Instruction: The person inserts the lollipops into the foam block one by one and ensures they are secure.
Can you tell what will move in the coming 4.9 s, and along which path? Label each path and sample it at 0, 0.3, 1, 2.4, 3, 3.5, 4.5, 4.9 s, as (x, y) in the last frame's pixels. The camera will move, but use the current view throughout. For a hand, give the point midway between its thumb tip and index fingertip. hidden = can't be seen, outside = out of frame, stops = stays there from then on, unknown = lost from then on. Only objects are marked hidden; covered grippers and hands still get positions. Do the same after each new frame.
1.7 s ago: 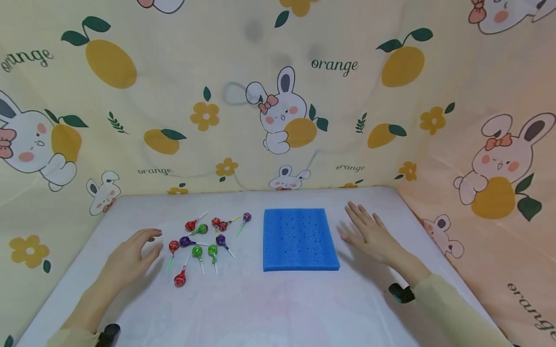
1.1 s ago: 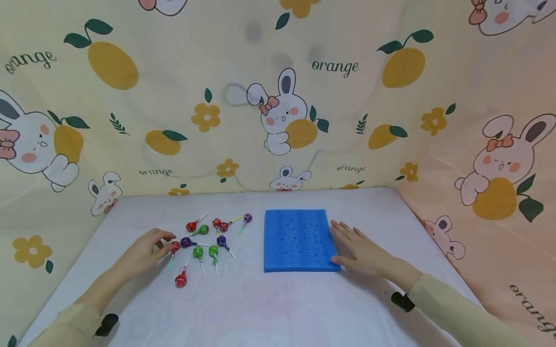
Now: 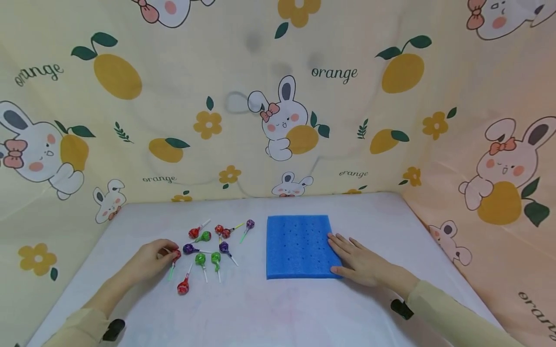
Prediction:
red lollipop with green stick: (176, 254) (174, 255) (169, 249) (211, 211) (242, 200) (265, 194) (299, 208) (303, 209)
left hand: (184, 253) (181, 251) (175, 248) (215, 210) (247, 199) (269, 194) (305, 208) (309, 209)

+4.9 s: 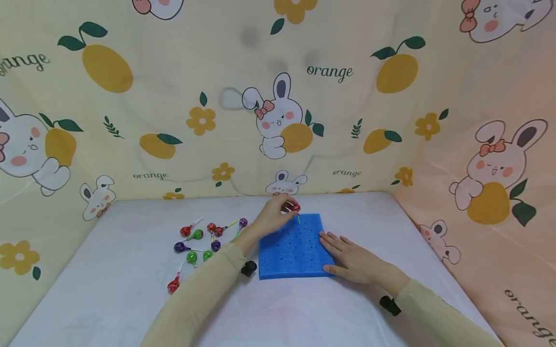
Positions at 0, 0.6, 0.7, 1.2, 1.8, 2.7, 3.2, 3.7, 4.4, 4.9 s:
left hand: (303, 208) (305, 212) (306, 212) (308, 214) (308, 214) (289, 202) (265, 203) (254, 216) (252, 223) (252, 223)

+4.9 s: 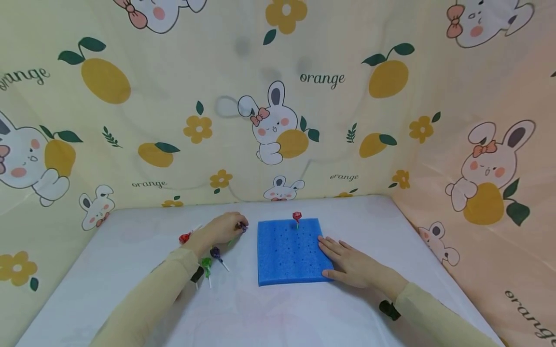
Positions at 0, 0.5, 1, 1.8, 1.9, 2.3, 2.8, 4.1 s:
purple lollipop with green stick: (243, 226) (243, 221) (247, 216) (260, 208) (261, 208) (268, 206) (278, 208) (284, 215)
left hand: (251, 228) (252, 224) (255, 219) (269, 207) (270, 206) (276, 205) (285, 208) (292, 217)

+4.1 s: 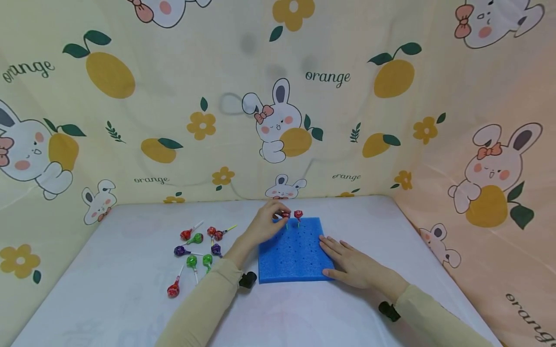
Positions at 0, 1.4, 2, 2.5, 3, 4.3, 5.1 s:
left hand: (294, 216) (295, 218) (293, 215) (283, 212) (262, 210) (227, 236) (228, 239)

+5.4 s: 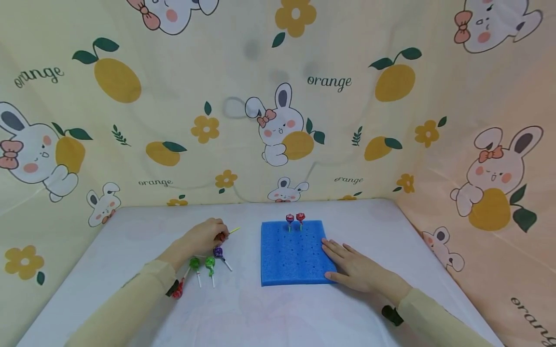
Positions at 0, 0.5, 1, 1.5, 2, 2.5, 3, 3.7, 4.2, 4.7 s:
red lollipop with yellow stick: (222, 236) (224, 234) (232, 227) (241, 221) (250, 215) (258, 214) (265, 215) (273, 219) stops
left hand: (230, 241) (234, 237) (241, 230) (250, 222) (257, 215) (266, 214) (273, 215) (281, 218) (282, 220) (286, 220)

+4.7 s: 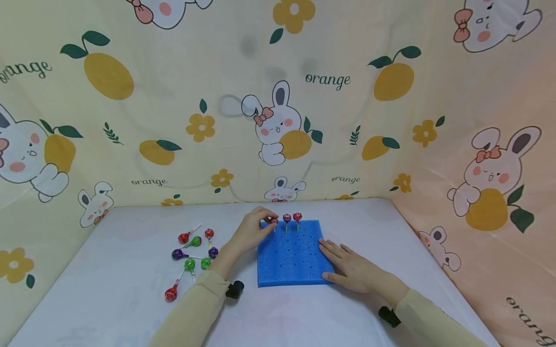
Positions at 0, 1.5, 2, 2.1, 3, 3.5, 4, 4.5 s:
left hand: (283, 220) (282, 219) (282, 218) (281, 216) (260, 215) (241, 229) (230, 248) (226, 252)

